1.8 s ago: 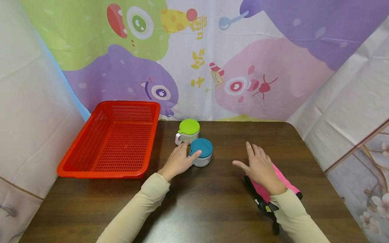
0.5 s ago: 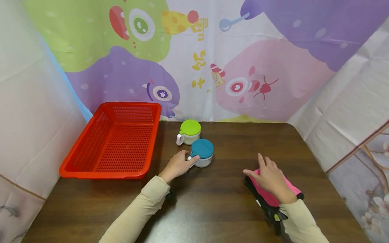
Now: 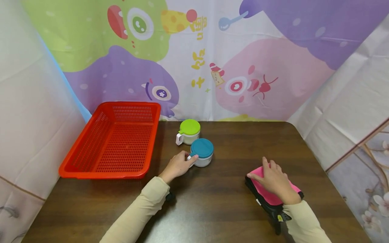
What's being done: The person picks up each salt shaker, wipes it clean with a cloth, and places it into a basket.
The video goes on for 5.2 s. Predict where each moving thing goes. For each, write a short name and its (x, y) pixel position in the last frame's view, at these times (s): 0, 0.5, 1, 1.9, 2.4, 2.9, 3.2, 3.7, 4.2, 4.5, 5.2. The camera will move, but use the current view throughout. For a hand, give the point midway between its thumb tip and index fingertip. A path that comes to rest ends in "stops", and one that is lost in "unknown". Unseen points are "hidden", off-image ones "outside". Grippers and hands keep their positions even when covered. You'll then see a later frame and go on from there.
right hand: (251, 164) (254, 168) (257, 173) (257, 176) stops

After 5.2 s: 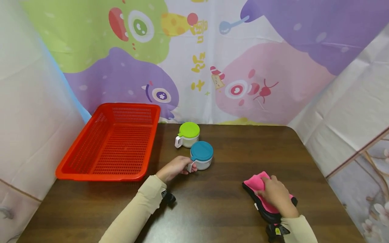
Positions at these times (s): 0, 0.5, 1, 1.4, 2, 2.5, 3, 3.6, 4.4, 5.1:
pink cloth with black trim: (267, 193) (265, 194) (265, 194) (265, 194) (265, 192) (264, 191) (264, 191) (263, 191) (262, 187) (262, 184)
left hand: (193, 163) (193, 162) (193, 162) (193, 162) (193, 162) (191, 159) (189, 159) (189, 160) (190, 157) (189, 156)
right hand: (254, 183) (255, 182) (257, 179) (256, 177) (258, 176) (256, 175) (257, 175) (255, 175) (255, 170) (255, 167)

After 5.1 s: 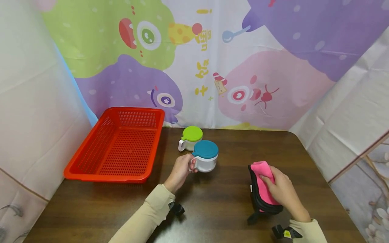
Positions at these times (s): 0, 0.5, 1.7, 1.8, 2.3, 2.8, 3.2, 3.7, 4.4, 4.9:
salt shaker with blue lid: (206, 156) (206, 155) (208, 151) (208, 151) (208, 151) (208, 152) (209, 152) (211, 153) (214, 154) (214, 154)
pink cloth with black trim: (264, 187) (261, 183) (255, 177) (254, 177) (251, 176) (249, 175) (247, 175) (245, 175) (243, 176) (240, 176)
left hand: (192, 158) (192, 157) (193, 153) (193, 153) (194, 153) (194, 154) (195, 154) (197, 155) stops
right hand: (257, 170) (254, 166) (249, 159) (249, 159) (247, 159) (244, 158) (243, 157) (240, 157) (238, 158) (235, 159)

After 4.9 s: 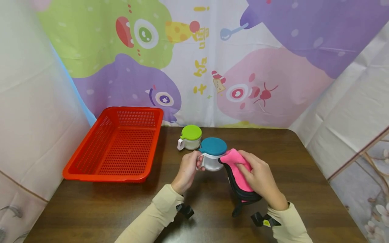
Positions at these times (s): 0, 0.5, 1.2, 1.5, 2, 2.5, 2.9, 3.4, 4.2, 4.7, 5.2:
pink cloth with black trim: (239, 175) (237, 175) (233, 175) (230, 176) (226, 177) (224, 177) (221, 179) (219, 182) stops
right hand: (234, 157) (230, 157) (226, 158) (224, 160) (219, 163) (216, 163) (213, 166) (211, 169) (214, 165) (212, 167) (212, 169)

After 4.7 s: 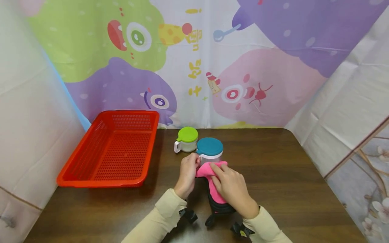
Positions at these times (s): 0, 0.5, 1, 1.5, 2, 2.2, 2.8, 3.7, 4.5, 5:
pink cloth with black trim: (216, 183) (216, 184) (219, 182) (223, 182) (223, 181) (224, 180) (227, 177) (225, 171) (220, 176) (218, 179)
right hand: (208, 169) (208, 170) (211, 169) (217, 165) (217, 164) (218, 163) (222, 160) (220, 154) (213, 161) (212, 166)

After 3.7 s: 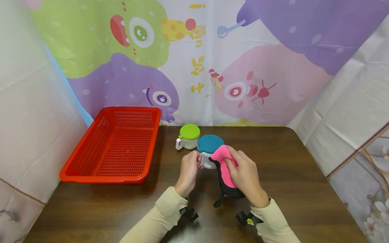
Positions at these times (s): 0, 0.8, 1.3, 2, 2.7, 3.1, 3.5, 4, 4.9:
pink cloth with black trim: (227, 169) (222, 174) (220, 177) (225, 178) (229, 176) (230, 174) (232, 173) (230, 172) (227, 175)
right hand: (222, 152) (215, 159) (213, 164) (219, 162) (222, 159) (224, 156) (226, 153) (224, 154) (220, 157)

